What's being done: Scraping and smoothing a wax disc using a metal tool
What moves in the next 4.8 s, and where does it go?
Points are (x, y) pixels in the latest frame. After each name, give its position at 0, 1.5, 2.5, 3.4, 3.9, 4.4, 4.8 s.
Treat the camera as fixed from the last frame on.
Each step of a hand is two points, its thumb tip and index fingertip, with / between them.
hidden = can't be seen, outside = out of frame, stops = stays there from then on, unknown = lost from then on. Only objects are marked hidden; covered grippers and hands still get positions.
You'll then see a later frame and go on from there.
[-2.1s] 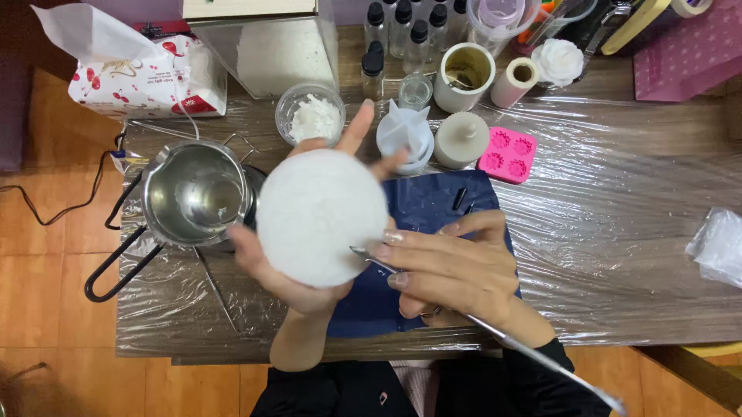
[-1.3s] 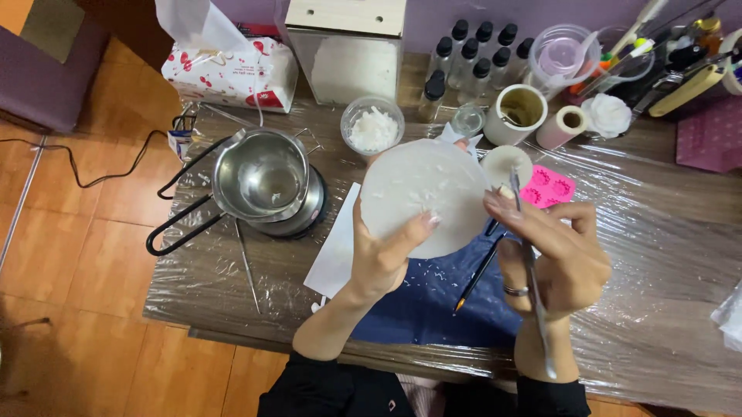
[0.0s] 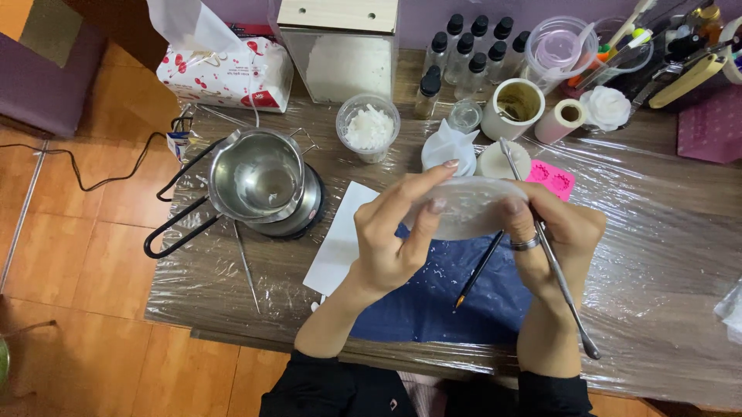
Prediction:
white wax disc: (466, 207) (487, 210) (493, 204) (482, 203) (480, 205) (470, 201) (476, 185)
long metal sculpting tool: (547, 249) (564, 239) (573, 237) (555, 231) (547, 229) (644, 244) (592, 284)
left hand: (440, 197)/(452, 171) (437, 201)/(461, 175) (495, 244)/(475, 154) (500, 221)/(461, 177) (496, 222)/(457, 161) (476, 222)/(455, 153) (456, 229)/(444, 141)
right hand: (512, 198)/(494, 196) (540, 181)/(513, 179) (551, 184)/(524, 176) (550, 195)/(522, 179) (538, 187)/(514, 179) (643, 258)/(596, 177) (555, 247)/(535, 225)

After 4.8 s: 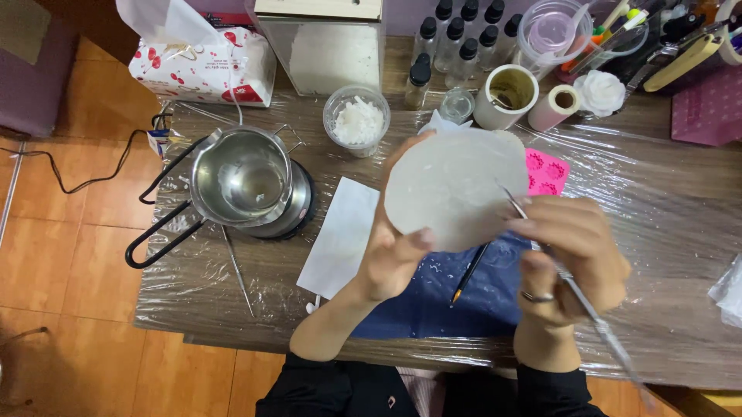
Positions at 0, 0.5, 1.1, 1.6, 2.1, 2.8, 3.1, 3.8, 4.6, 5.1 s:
white wax disc: (456, 189) (449, 210) (429, 243) (427, 249) (423, 253) (413, 256) (409, 256) (405, 241) (402, 257) (402, 245)
long metal sculpting tool: (577, 292) (592, 295) (561, 328) (564, 333) (563, 344) (545, 337) (543, 339) (558, 338) (543, 300) (550, 291)
left hand: (434, 239)/(422, 141) (377, 236)/(440, 146) (370, 284)/(436, 194) (377, 289)/(429, 216) (369, 289)/(417, 222) (363, 312)/(396, 243) (358, 317)/(385, 245) (337, 281)/(364, 212) (325, 280)/(376, 216) (330, 267)/(376, 203)
right hand: (539, 254)/(518, 228) (517, 261)/(512, 237) (504, 315)/(481, 277) (506, 309)/(480, 277) (498, 311)/(469, 280) (481, 312)/(468, 287) (482, 310)/(462, 288) (491, 324)/(476, 288) (489, 292)/(459, 288) (487, 282)/(458, 276)

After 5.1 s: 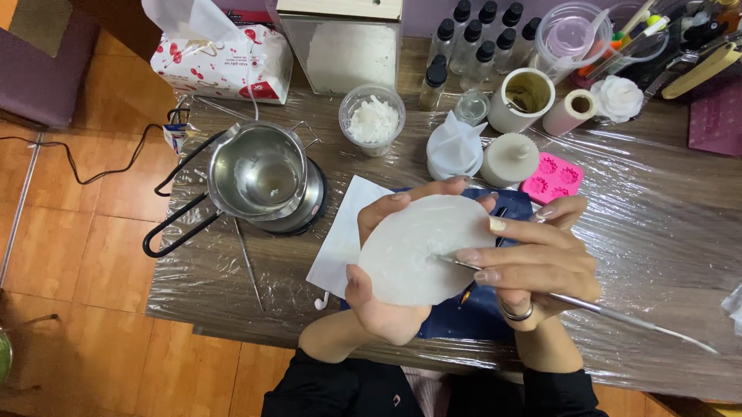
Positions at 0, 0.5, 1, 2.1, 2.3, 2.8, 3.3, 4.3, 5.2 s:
white wax disc: (427, 250) (429, 257) (437, 266) (445, 289) (443, 265) (431, 249) (431, 253) (429, 259) (426, 257)
long metal sculpting tool: (574, 302) (597, 291) (607, 294) (616, 273) (611, 296) (579, 317) (584, 303) (579, 307) (569, 312)
left hand: (353, 269)/(401, 208) (363, 294)/(411, 226) (378, 307)/(428, 242) (420, 365)/(463, 285) (425, 356)/(446, 275) (386, 320)/(393, 243) (387, 320)/(399, 255) (383, 330)/(392, 264) (383, 326)/(387, 256)
right hand: (509, 290)/(477, 282) (533, 285)/(506, 276) (542, 284)/(507, 282) (551, 270)/(514, 277) (537, 282)/(503, 278) (519, 284)/(486, 274) (520, 273)/(486, 265) (517, 280)/(481, 270) (508, 278)/(475, 270)

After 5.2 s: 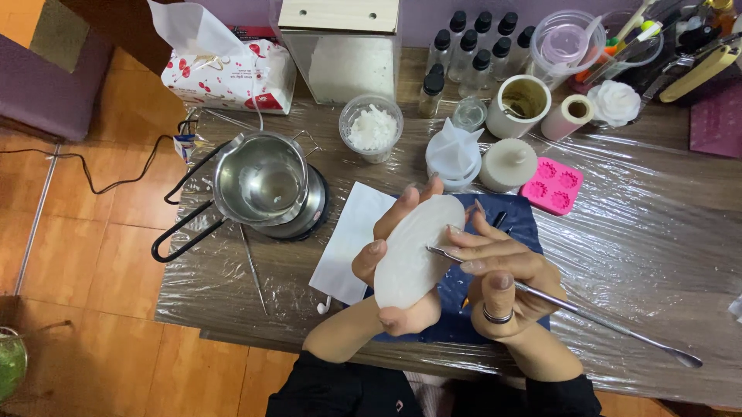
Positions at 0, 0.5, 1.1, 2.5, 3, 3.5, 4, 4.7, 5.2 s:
white wax disc: (419, 251) (418, 249) (415, 249) (441, 249) (440, 267) (440, 272) (441, 275) stops
long metal sculpting tool: (560, 303) (558, 306) (555, 304) (602, 287) (606, 299) (606, 300) (608, 306) (613, 301) (611, 312)
left hand: (378, 318)/(381, 250) (374, 318)/(381, 250) (373, 317)/(377, 248) (372, 265)/(426, 200) (375, 267)/(451, 211) (379, 270)/(456, 222) (387, 264)/(468, 225) (396, 280)/(476, 227) (389, 280)/(474, 230)
right hand: (500, 271)/(470, 265) (500, 274)/(475, 266) (498, 271)/(466, 267) (534, 268)/(521, 256) (541, 295)/(527, 286) (532, 292)/(524, 288) (527, 304)/(495, 300) (535, 309)/(504, 294) (531, 313)/(511, 309)

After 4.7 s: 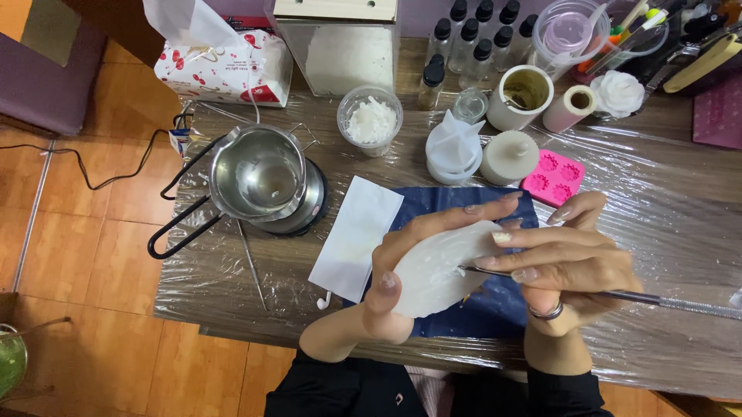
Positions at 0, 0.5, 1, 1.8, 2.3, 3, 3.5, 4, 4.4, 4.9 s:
white wax disc: (446, 269) (443, 272) (444, 273) (444, 274) (437, 272) (436, 276) (434, 258) (438, 243) (433, 237) (439, 209)
long metal sculpting tool: (614, 294) (613, 305) (612, 302) (607, 313) (605, 314) (599, 319) (595, 324) (598, 293) (604, 295) (623, 258)
left hand: (393, 274)/(475, 219) (386, 274)/(474, 222) (386, 283)/(474, 225) (387, 257)/(482, 215) (383, 256)/(477, 210) (387, 261)/(479, 213) (385, 275)/(463, 207) (387, 246)/(449, 198) (377, 232)/(444, 185) (472, 247)/(424, 144)
right hand: (535, 303)/(504, 287) (531, 307)/(510, 303) (531, 306)/(518, 299) (538, 324)/(509, 307) (534, 322)/(514, 302) (523, 324)/(509, 304) (507, 309)/(489, 297) (517, 279)/(504, 270) (545, 299)/(511, 308) (562, 254)/(526, 266)

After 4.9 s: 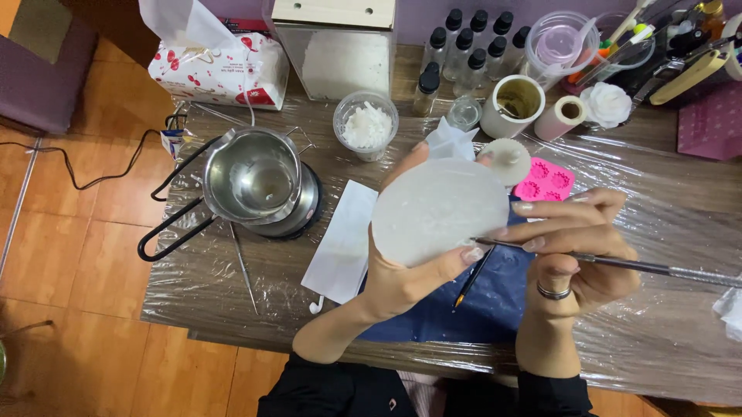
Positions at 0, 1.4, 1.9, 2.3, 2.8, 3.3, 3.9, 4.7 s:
white wax disc: (441, 213) (446, 237) (451, 247) (456, 256) (458, 259) (454, 235) (467, 235) (470, 241)
long metal sculpting tool: (620, 263) (549, 331) (565, 336) (600, 336) (605, 341) (608, 326) (589, 323) (611, 333)
left hand: (473, 251)/(426, 149) (461, 259)/(465, 227) (464, 268)/(472, 208) (469, 273)/(481, 228) (463, 276)/(493, 228) (463, 254)/(467, 199) (467, 252)/(465, 206) (473, 257)/(483, 223)
right hand: (561, 258)/(524, 270) (506, 322)/(510, 296) (519, 327)/(530, 304) (547, 333)/(526, 306) (544, 333)/(525, 310) (559, 323)/(548, 306) (540, 312)/(530, 290) (547, 315)/(535, 287)

